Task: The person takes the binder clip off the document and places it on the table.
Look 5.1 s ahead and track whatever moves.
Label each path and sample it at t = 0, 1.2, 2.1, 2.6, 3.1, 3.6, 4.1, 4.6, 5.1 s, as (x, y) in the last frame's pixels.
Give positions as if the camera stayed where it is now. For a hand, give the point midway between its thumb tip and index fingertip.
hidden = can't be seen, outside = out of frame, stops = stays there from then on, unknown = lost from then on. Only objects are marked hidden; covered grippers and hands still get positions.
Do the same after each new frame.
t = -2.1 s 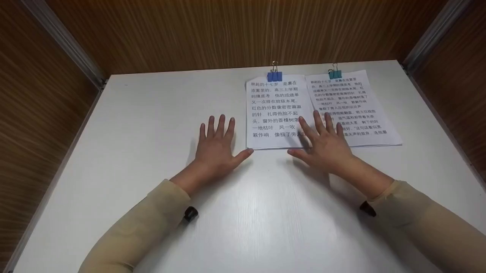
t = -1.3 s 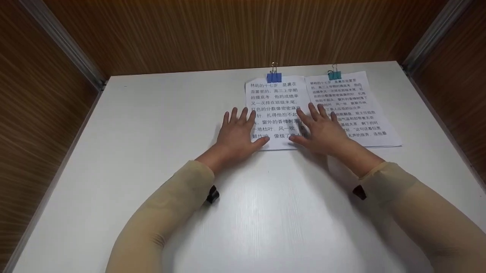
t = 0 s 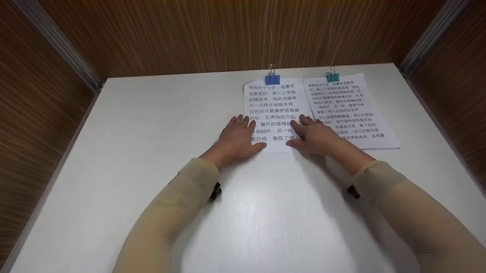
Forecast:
blue binder clip: (273, 79) (270, 88) (267, 99) (265, 105) (263, 112) stops
large-print paper stack: (276, 114) (273, 124) (271, 139) (269, 147) (268, 154) stops
right hand: (293, 129) (292, 142) (291, 159) (290, 168) (290, 177) (301, 145) (301, 110) (298, 111) (293, 118)

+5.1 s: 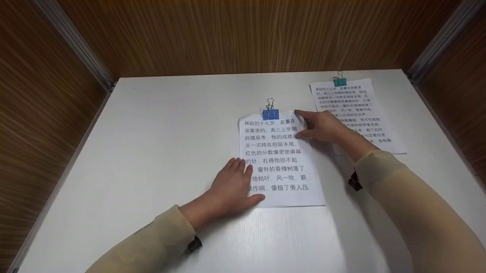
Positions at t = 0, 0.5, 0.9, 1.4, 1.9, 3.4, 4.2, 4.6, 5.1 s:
large-print paper stack: (276, 155) (275, 155) (276, 155) (276, 155) (276, 154) (274, 161) (274, 164) stops
right hand: (299, 121) (299, 113) (301, 114) (301, 116) (303, 110) (306, 114) (303, 117) stops

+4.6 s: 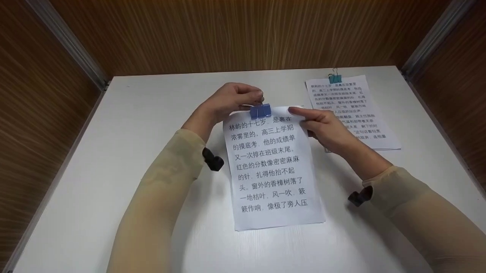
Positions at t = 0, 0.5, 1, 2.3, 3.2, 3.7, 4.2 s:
blue binder clip: (260, 111) (260, 111) (253, 98) (181, 118) (176, 132) stops
left hand: (267, 94) (267, 95) (257, 81) (181, 103) (177, 115) (177, 113) (174, 100)

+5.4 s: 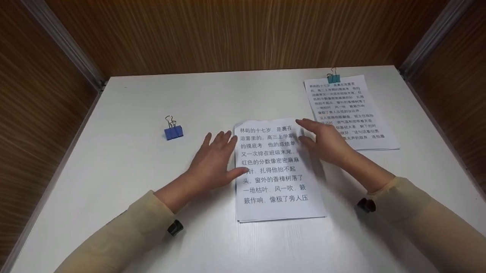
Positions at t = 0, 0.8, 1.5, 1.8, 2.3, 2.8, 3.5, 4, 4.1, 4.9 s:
large-print paper stack: (275, 165) (272, 164) (265, 154) (259, 149) (246, 142) (235, 139) (223, 135) stops
left hand: (246, 151) (259, 184) (253, 172) (248, 166) (237, 160) (224, 156) (210, 152) stops
right hand: (303, 127) (302, 185) (292, 174) (287, 167) (274, 160) unknown

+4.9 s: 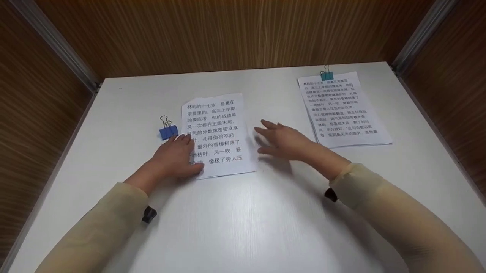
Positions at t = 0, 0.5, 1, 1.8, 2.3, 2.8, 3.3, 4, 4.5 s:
small-print paper stack with teal clip: (339, 108) (339, 108) (339, 108) (338, 109) (329, 114) (316, 121) (304, 128) (293, 138) (290, 144)
left hand: (202, 150) (251, 134) (317, 138) (328, 149) (317, 155) (304, 164) (291, 174) (278, 188) (274, 195)
right hand: (262, 138) (336, 122) (363, 126) (362, 129) (353, 134) (341, 140) (329, 149) (319, 161) (316, 168)

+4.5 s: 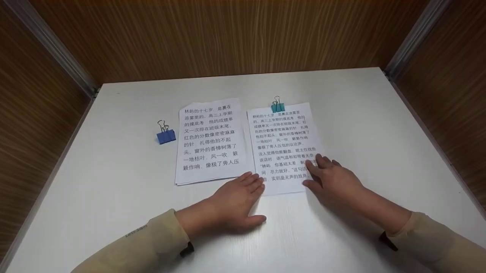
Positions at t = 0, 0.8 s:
left hand: (269, 198) (272, 186)

